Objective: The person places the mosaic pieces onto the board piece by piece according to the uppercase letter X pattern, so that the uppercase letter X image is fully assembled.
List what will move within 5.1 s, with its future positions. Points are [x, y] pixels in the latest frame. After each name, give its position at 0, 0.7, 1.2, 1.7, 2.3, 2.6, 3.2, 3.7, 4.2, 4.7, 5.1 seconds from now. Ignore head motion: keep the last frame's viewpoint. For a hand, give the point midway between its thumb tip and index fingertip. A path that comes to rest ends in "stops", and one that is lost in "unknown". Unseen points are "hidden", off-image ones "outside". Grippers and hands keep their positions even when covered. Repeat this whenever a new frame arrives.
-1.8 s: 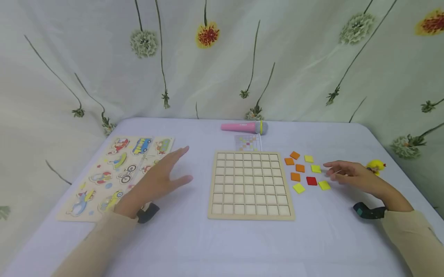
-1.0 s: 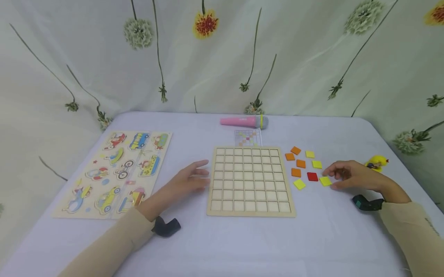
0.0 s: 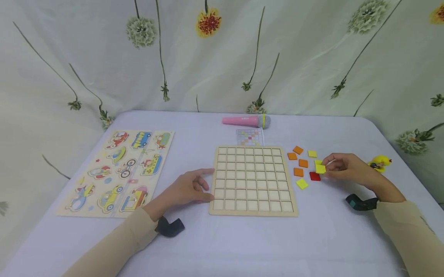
yellow square tile: [321, 169] [293, 160] [275, 156] [257, 155] [241, 156] [236, 156] [231, 157] stops
right hand: [312, 170] [286, 161] [268, 157] [251, 155] [235, 155] [229, 155] [225, 157] [226, 159] [234, 155] [264, 155] [285, 162]

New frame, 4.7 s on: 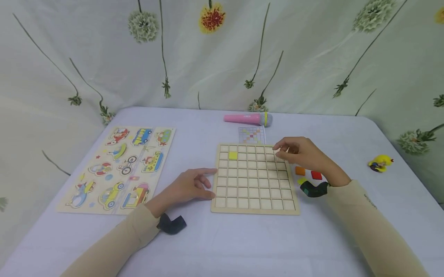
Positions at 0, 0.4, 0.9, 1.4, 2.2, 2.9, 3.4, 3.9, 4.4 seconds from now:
orange square tile: [300, 171] [300, 171] [300, 171] [300, 169] [295, 158] [276, 155] [271, 156] stops
right hand: [266, 153] [287, 160] [291, 168] [292, 169] [288, 158] [268, 155] [264, 156] [264, 156] [271, 157]

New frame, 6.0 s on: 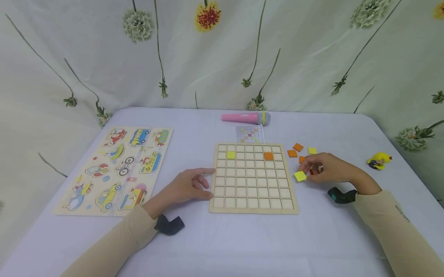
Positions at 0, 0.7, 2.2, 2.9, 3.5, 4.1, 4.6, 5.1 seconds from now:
yellow square tile: [300, 176] [277, 161] [243, 161] stops
right hand: [294, 176] [271, 162] [238, 162] [236, 163] [249, 161] [275, 154] [290, 150] [296, 156]

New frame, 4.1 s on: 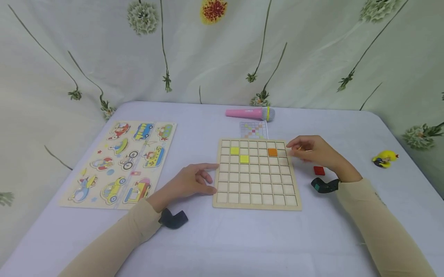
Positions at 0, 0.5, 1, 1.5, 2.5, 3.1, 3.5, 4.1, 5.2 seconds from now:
orange square tile: [308, 157] [308, 157] [308, 157] [307, 157] [304, 154] [294, 152] [281, 153] [268, 159] [264, 160]
right hand: [279, 150] [294, 147] [300, 153] [299, 156] [297, 155] [286, 153] [274, 155] [262, 159] [262, 159]

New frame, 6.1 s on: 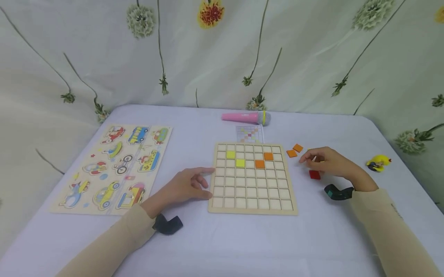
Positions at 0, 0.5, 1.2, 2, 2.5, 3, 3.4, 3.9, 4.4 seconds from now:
red square tile: [315, 175] [315, 175] [307, 172] [289, 167] [275, 166] [262, 168] [255, 170] [250, 171] [249, 171]
right hand: [293, 164] [305, 171] [301, 173] [283, 169] [269, 169] [257, 169] [250, 171] [244, 173] [245, 173]

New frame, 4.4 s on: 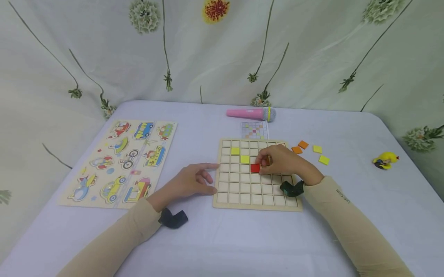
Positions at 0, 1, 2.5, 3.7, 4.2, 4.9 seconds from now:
right hand: [250, 169] [267, 162] [307, 145] [291, 150] [291, 153] [289, 154]

